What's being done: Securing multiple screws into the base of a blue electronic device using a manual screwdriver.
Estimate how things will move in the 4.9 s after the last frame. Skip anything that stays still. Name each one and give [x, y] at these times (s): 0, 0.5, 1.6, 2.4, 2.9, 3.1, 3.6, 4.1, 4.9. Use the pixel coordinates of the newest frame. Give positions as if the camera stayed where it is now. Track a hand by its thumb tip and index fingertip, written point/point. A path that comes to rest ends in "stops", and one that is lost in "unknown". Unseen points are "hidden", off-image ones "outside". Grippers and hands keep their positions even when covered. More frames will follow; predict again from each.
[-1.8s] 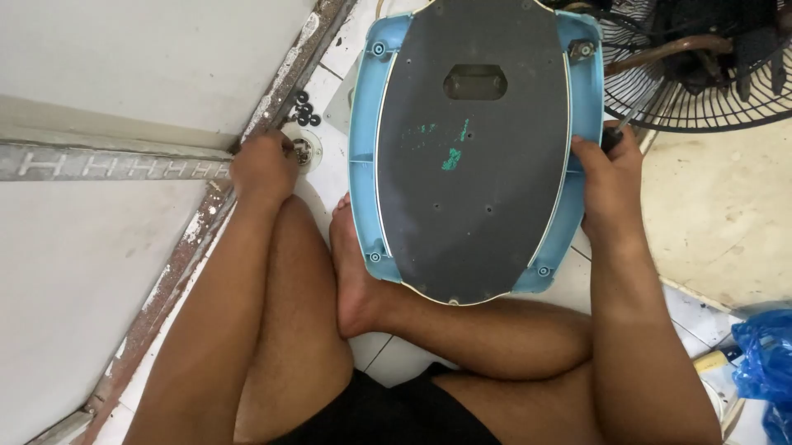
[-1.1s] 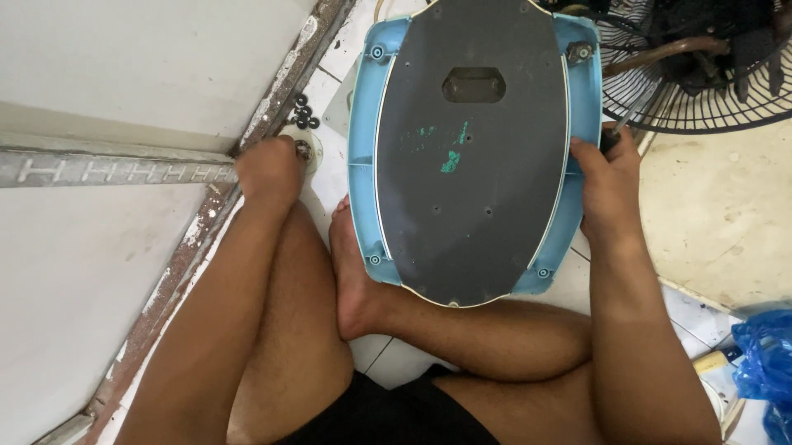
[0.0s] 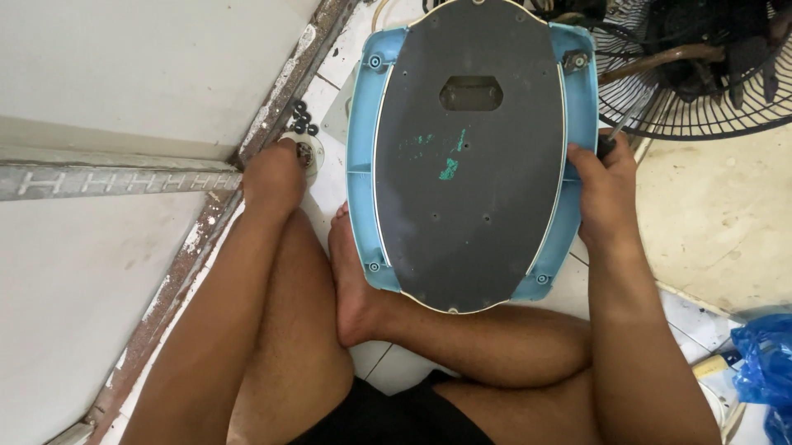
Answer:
blue plastic device base: [470, 159] [468, 160] [469, 159] [471, 159] [470, 161] [470, 162] [470, 161] [473, 164] [472, 186]
dark gray oval cover plate: [468, 155] [467, 156] [468, 155] [469, 155] [468, 157] [468, 158] [467, 157] [470, 160] [468, 192]
left hand: [291, 161]/[285, 161] [297, 161]/[289, 161] [295, 162]/[291, 163] [289, 164]/[290, 168] [290, 167]/[288, 166] [290, 166]/[289, 164] [290, 165]/[289, 166] [295, 167]/[291, 167] [477, 87]/[477, 78]
right hand: [571, 149]/[579, 147] [570, 147]/[578, 147] [573, 148]/[580, 147] [570, 149]/[580, 148] [569, 148]/[577, 148] [570, 150]/[578, 147] [572, 148]/[579, 144] [574, 152]/[580, 137] [573, 174]/[578, 150]

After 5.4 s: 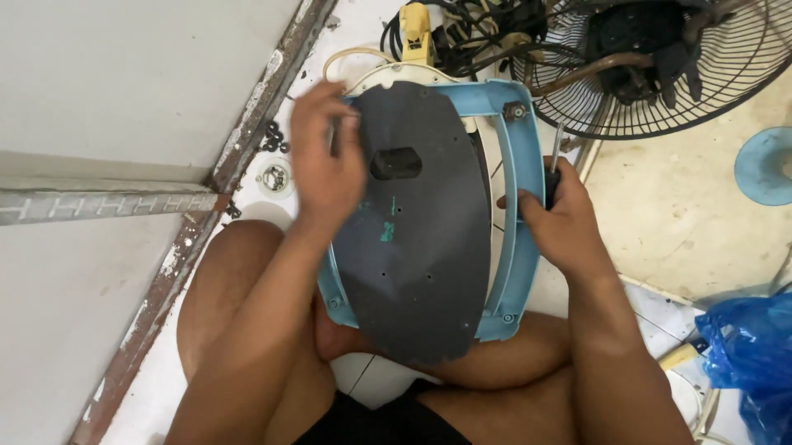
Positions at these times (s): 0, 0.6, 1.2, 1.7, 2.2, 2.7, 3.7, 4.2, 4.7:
dark gray oval cover plate: [411, 222] [413, 222] [423, 225] [422, 215] [423, 209] stops
black-handled screwdriver: [552, 177] [540, 171] [545, 158] [547, 154] [548, 153] [550, 151] [537, 123] [539, 123] [534, 112]
small metal screw: hidden hidden hidden hidden hidden [418, 87] [456, 76] [473, 71] [483, 68]
left hand: [351, 123]/[352, 119] [309, 155]/[313, 155] [301, 148]/[310, 144] [391, 228]/[396, 241] [391, 184]/[396, 194] [416, 98]/[413, 79] [454, 90]/[457, 80] [458, 83]/[469, 68] [461, 86]/[475, 69]
right hand: [526, 199]/[529, 171] [517, 178]/[519, 168] [473, 197]/[535, 138] [485, 184]/[536, 138] [488, 180]/[536, 136] [505, 171]/[536, 134] [537, 149]/[541, 105] [539, 149]/[544, 108] [535, 140]/[563, 113]

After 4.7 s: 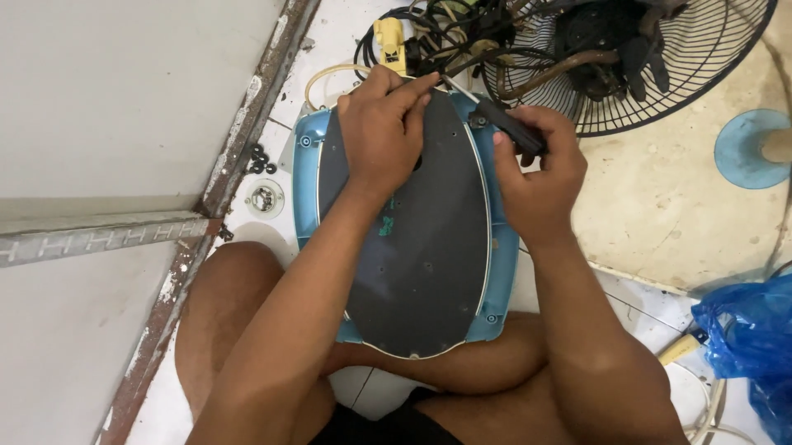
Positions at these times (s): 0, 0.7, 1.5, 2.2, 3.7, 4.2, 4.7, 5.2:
black-handled screwdriver: [495, 115] [493, 96] [487, 72] [482, 79] [468, 80] [461, 80] [467, 85] [473, 84]
small metal screw: [442, 78] [432, 88] [432, 77] [436, 84] [422, 78] [415, 77] [422, 81] [423, 85]
left hand: [424, 97]/[435, 80] [425, 94]/[430, 74] [425, 98]/[429, 77] [432, 95]/[435, 76] [435, 99]/[428, 74] [439, 107]/[421, 80] [442, 124]/[431, 85] [439, 116]/[426, 106]
right hand: [500, 141]/[522, 114] [501, 104]/[531, 69] [500, 85]/[522, 36] [495, 86]/[509, 47] [478, 80]/[486, 37] [480, 83]/[471, 46] [484, 90]/[491, 37] [493, 86]/[502, 28]

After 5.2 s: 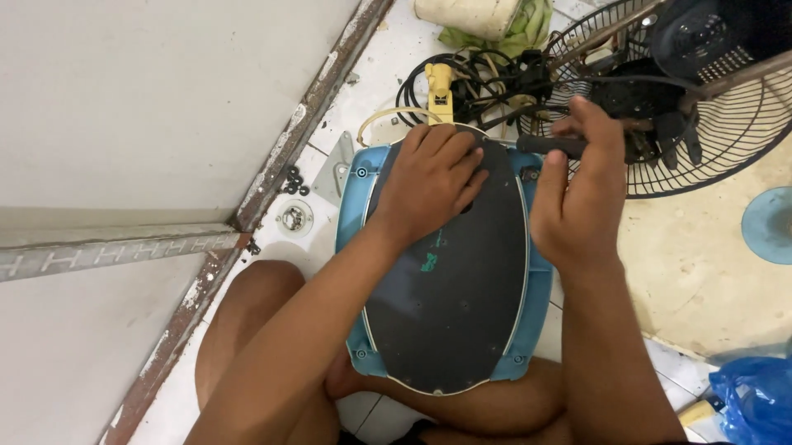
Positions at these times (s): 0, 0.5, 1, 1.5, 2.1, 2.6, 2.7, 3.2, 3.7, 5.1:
black-handled screwdriver: [536, 145] [520, 132] [525, 128] [530, 132] [519, 141] [517, 142] [519, 139] [526, 135] [523, 137] [525, 159]
right hand: [556, 149]/[571, 99] [535, 140]/[548, 93] [550, 128]/[565, 87] [556, 133]/[568, 92] [535, 136]/[551, 117] [531, 139]/[550, 118] [530, 143]/[547, 110] [546, 133]/[560, 103] [534, 139]/[552, 101] [498, 145]/[541, 149]

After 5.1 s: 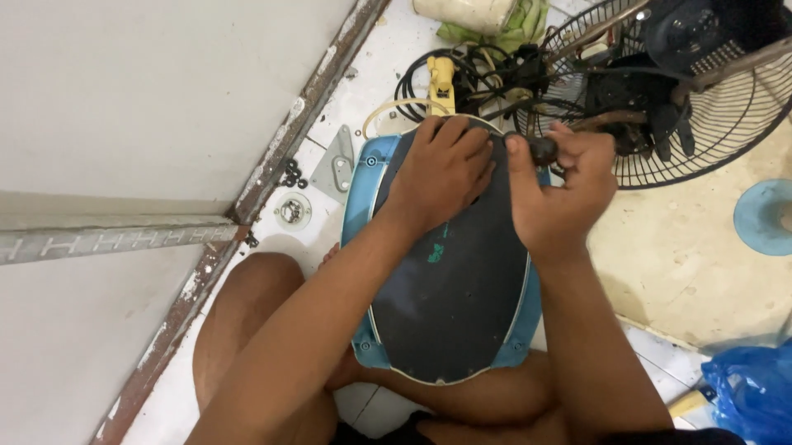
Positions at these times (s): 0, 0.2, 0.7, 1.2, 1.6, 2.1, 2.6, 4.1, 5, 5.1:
blue plastic device base: [447, 250] [446, 249] [446, 250] [445, 250] [446, 250] [443, 251] [433, 252] stops
dark gray oval cover plate: [448, 248] [447, 248] [447, 248] [446, 249] [447, 249] [443, 250] [434, 248] stops
black-handled screwdriver: [535, 148] [543, 140] [571, 147] [547, 146] [521, 141] [509, 154] [500, 155] stops
small metal screw: [493, 133] hidden hidden hidden hidden [483, 132] [475, 135] [467, 136] stops
left hand: [502, 151]/[484, 149] [497, 157]/[482, 141] [489, 156]/[478, 119] [492, 159]/[481, 121] [487, 157]/[480, 119] [369, 254]/[382, 239] [274, 217]/[275, 207] [284, 218]/[281, 210] [278, 216]/[278, 210] [290, 213]/[292, 205]
right hand: [508, 134]/[551, 139] [519, 126]/[533, 124] [605, 135]/[561, 135] [532, 133]/[527, 133] [513, 145]/[523, 128] [495, 153]/[503, 134] [489, 156]/[493, 134] [487, 159]/[487, 138] stops

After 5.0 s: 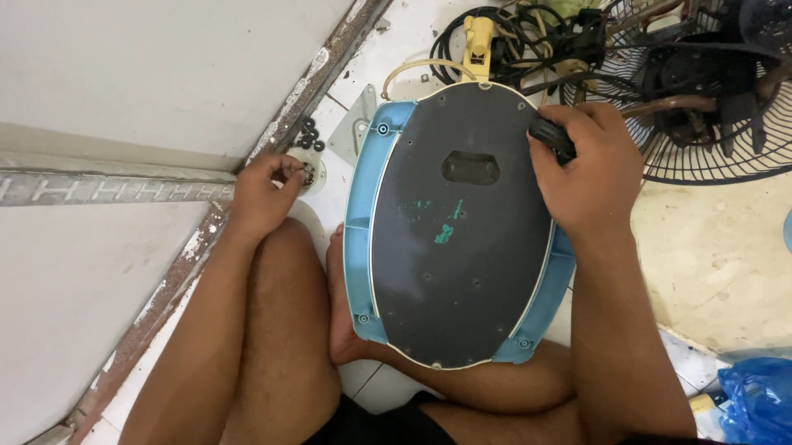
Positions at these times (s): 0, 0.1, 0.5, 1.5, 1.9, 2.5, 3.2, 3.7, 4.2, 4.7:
blue plastic device base: [460, 229] [462, 229] [468, 228] stops
dark gray oval cover plate: [462, 226] [462, 226] [468, 226] [475, 225] stops
black-handled screwdriver: [551, 136] [551, 135] [566, 135] [596, 115] [596, 112] [591, 112] [612, 104] [585, 112] [545, 123] [525, 128]
small metal screw: [520, 106] [522, 106] [530, 106] [536, 100] hidden hidden hidden hidden hidden hidden
small metal screw: hidden [317, 163] [424, 117] [503, 104] [504, 99] [503, 104] [526, 111] [504, 95] [483, 94] [469, 98]
left hand: [299, 174]/[299, 168] [313, 172]/[316, 164] [417, 120]/[429, 115] [493, 107]/[500, 99] [491, 104]/[499, 98] [494, 113]/[498, 106] [517, 112]/[521, 105] [492, 106]/[504, 87] [436, 105]/[480, 90] [433, 114]/[465, 96]
right hand: [536, 134]/[545, 111] [540, 135]/[545, 114] [552, 130]/[558, 115] [617, 111]/[603, 100] [618, 103]/[602, 95] [605, 107]/[604, 94] [622, 92]/[624, 88] [571, 116]/[608, 95] [525, 139]/[556, 116] [505, 144]/[530, 119]

